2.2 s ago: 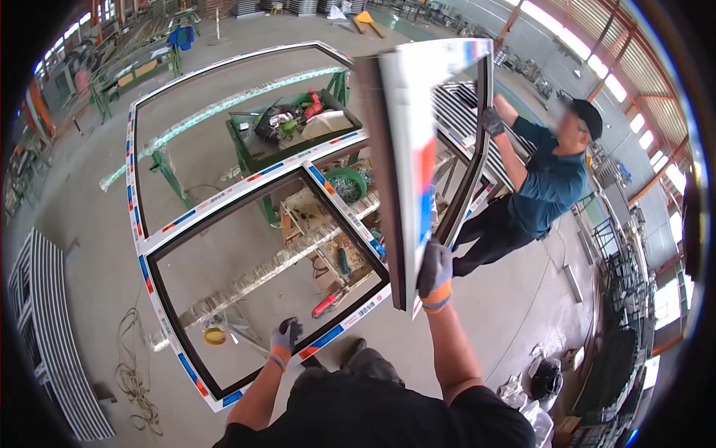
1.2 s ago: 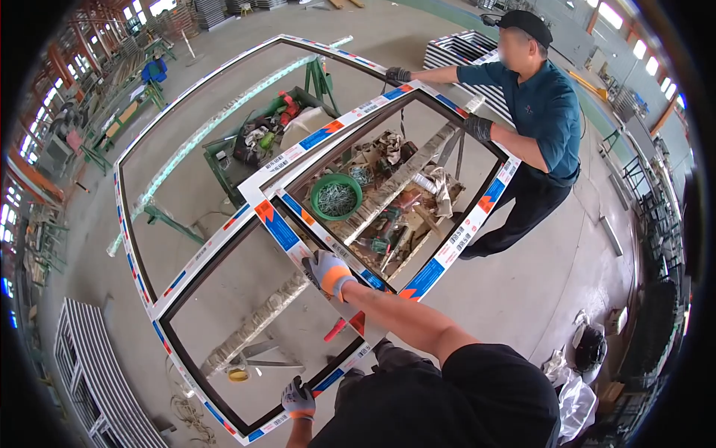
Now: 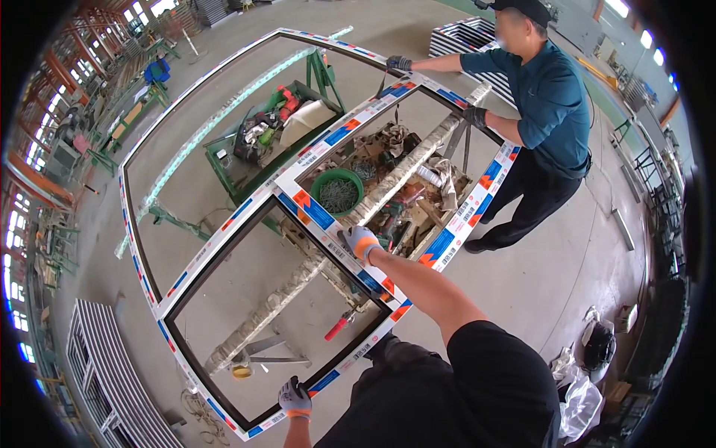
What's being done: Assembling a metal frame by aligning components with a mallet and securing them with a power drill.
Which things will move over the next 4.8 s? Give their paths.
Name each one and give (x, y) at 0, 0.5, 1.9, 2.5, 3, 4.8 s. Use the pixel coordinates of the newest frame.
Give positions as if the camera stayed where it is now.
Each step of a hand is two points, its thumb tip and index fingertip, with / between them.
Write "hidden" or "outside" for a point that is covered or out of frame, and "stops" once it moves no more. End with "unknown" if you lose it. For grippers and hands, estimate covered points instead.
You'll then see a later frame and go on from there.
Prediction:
small white window sash frame with blue and orange tape: (397, 179) (399, 184) (399, 192) (407, 205) (405, 200) (394, 183)
orange mallet with wooden handle: hidden hidden (460, 275) (459, 305) (416, 290) (363, 213)
left hand: (300, 385)/(297, 380) (331, 325)/(324, 312) (381, 249)/(372, 243) (383, 239)/(379, 232) (385, 243)/(375, 242) (375, 241)/(373, 239)
right hand: (340, 233)/(349, 240) (416, 239)/(420, 226) (459, 285)/(460, 287) (449, 334)/(455, 331) (433, 311)/(439, 306) (394, 243)/(399, 242)

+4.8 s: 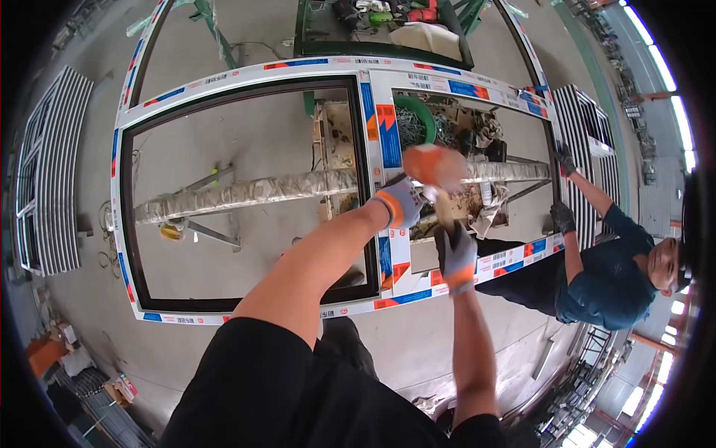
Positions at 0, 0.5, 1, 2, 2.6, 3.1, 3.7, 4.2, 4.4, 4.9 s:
orange mallet with wooden handle: (437, 183) (402, 118) (390, 127) (410, 282) (430, 176) (463, 82) (438, 118) (485, 310) (473, 338) (482, 316)
left hand: (414, 211)/(411, 205) (415, 212)/(412, 201) (413, 203)/(419, 190) (412, 209)/(408, 200) (405, 211)/(404, 205) (415, 212)/(406, 209) (413, 214)/(406, 207) (406, 212)/(399, 201) (406, 209)/(397, 198) (400, 203)/(392, 193)
right hand: (441, 240)/(443, 241) (417, 157)/(431, 151) (413, 163)/(426, 157) (405, 313)/(408, 320) (432, 222)/(437, 221) (457, 129)/(457, 121) (437, 154)/(433, 166) (466, 332)/(456, 335) (456, 356)/(443, 359) (461, 336)/(453, 338)

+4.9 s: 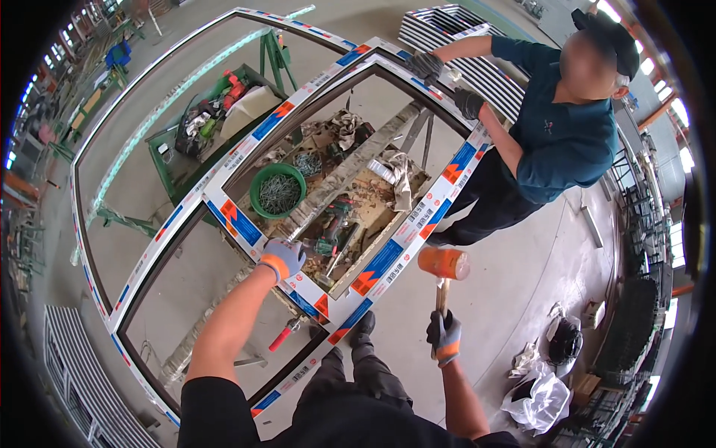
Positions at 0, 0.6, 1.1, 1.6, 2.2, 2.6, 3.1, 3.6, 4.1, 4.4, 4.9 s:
small white window sash frame with blue and orange tape: (347, 179) (349, 177) (347, 184) (342, 186) (324, 204) (324, 204) (324, 204) (329, 198) (326, 196) (337, 187) (335, 190)
orange mallet with wooden handle: (443, 280) (376, 212) (384, 211) (390, 207) (353, 282) (338, 270) (357, 272) (375, 272) (394, 267) (394, 265) (385, 264)
left hand: (302, 254)/(294, 251) (303, 253)/(295, 249) (316, 253)/(312, 242) (318, 249)/(313, 239) (261, 306)/(256, 296) (285, 371)/(275, 360) (273, 393)/(256, 374) (300, 271)/(291, 259) (302, 273)/(289, 265) (309, 267)/(298, 259) (297, 271)/(286, 265)
right hand: (437, 311)/(433, 318) (397, 243)/(406, 230) (404, 249)/(410, 234) (410, 236)/(413, 218) (362, 320)/(364, 324) (350, 308)/(356, 313) (366, 309)/(373, 315) (379, 307)/(384, 311) (395, 304)/(398, 308) (394, 303)/(397, 307) (383, 302)/(387, 305)

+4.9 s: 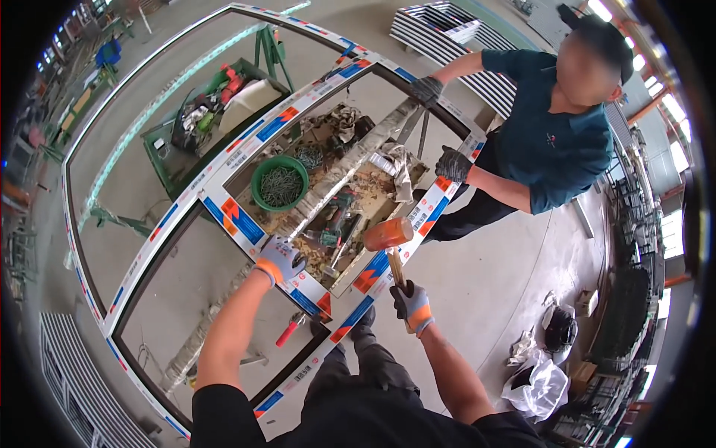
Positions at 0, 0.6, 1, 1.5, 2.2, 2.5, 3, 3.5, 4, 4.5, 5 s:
small white window sash frame with blue and orange tape: (341, 179) (344, 179) (353, 181) (342, 199) (334, 203) (331, 204) (327, 191) (335, 186) (328, 171) stops
orange mallet with wooden handle: (393, 251) (382, 247) (379, 253) (400, 260) (371, 315) (356, 305) (352, 302) (284, 222) (234, 100) (223, 171) (215, 190)
left hand: (303, 263)/(292, 257) (300, 262)/(289, 257) (299, 265)/(287, 262) (305, 257)/(293, 252) (312, 245)/(299, 240) (313, 250)/(302, 247) (314, 252)/(301, 252) (317, 253)/(313, 256) (313, 253)/(304, 257) stops
right hand: (393, 288)/(396, 292) (386, 284)/(392, 287) (382, 289)/(388, 293) (404, 297)/(406, 299) (371, 346)/(380, 343) (373, 336)/(377, 337) (369, 332)/(377, 330) (313, 245)/(321, 242) (243, 157)/(248, 164) (258, 188)/(271, 184) (246, 199)/(260, 193)

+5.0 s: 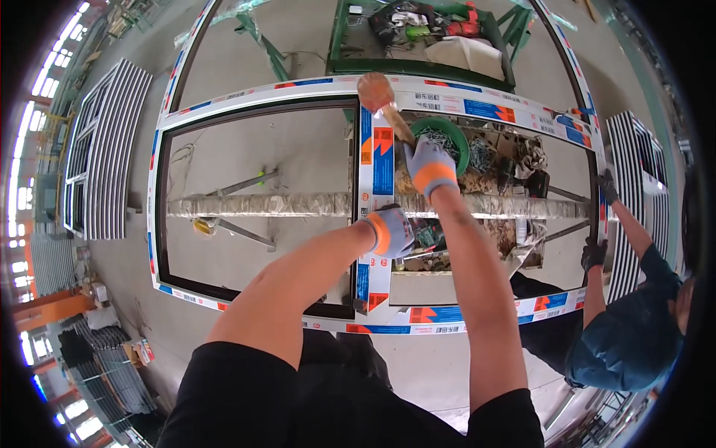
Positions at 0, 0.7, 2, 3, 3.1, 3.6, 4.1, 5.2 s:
small white window sash frame with blue and orange tape: (492, 207) (482, 217) (495, 214) (486, 202) (485, 205) (488, 206) (497, 208) (484, 221)
orange mallet with wooden handle: (385, 106) (498, 314) (513, 305) (599, 151) (594, 150) (551, 91) (474, 114) (489, 271)
left hand: (405, 246)/(396, 236) (404, 238)/(395, 226) (381, 231)/(385, 218) (379, 243)/(377, 225) (379, 243)/(376, 227) (389, 242)/(390, 224) (403, 243)/(399, 229) (414, 243)/(410, 228)
right hand: (406, 146)/(421, 152) (458, 348)/(448, 347) (504, 335)/(501, 342) (597, 170)/(592, 180) (592, 169)/(587, 179) (565, 147)/(566, 153) (488, 153)/(494, 159) (500, 298)/(512, 301)

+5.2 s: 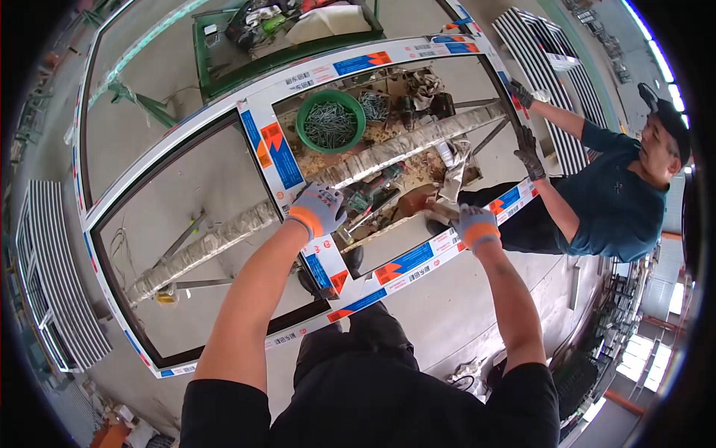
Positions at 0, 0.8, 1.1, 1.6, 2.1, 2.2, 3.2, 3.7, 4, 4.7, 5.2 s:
small white window sash frame with blue and orange tape: (397, 162) (413, 157) (394, 158) (397, 150) (388, 142) (387, 137) (399, 146) (373, 135) (389, 148) (389, 144) (376, 146)
orange mallet with wooden handle: (427, 204) (414, 176) (414, 176) (414, 176) (414, 176) (414, 176) (414, 176) (414, 176) (414, 176) hidden hidden
left hand: (343, 214)/(334, 203) (341, 214)/(330, 207) (337, 214)/(327, 206) (212, 163)/(199, 144) (212, 126)/(199, 109) (211, 126)/(197, 110) (210, 128)/(195, 115) (196, 119)/(189, 120) (197, 118)/(190, 115) (208, 104)/(205, 104) (213, 124)/(202, 111)
right hand: (450, 221)/(463, 218) (376, 146)/(343, 138) (394, 135)/(332, 120) (303, 169)/(315, 164) (303, 172)/(315, 170) (300, 170)/(312, 168) (299, 176)/(313, 171) (295, 173)/(305, 173) (295, 178)/(311, 174) (305, 170)/(322, 169) (307, 170)/(325, 166)

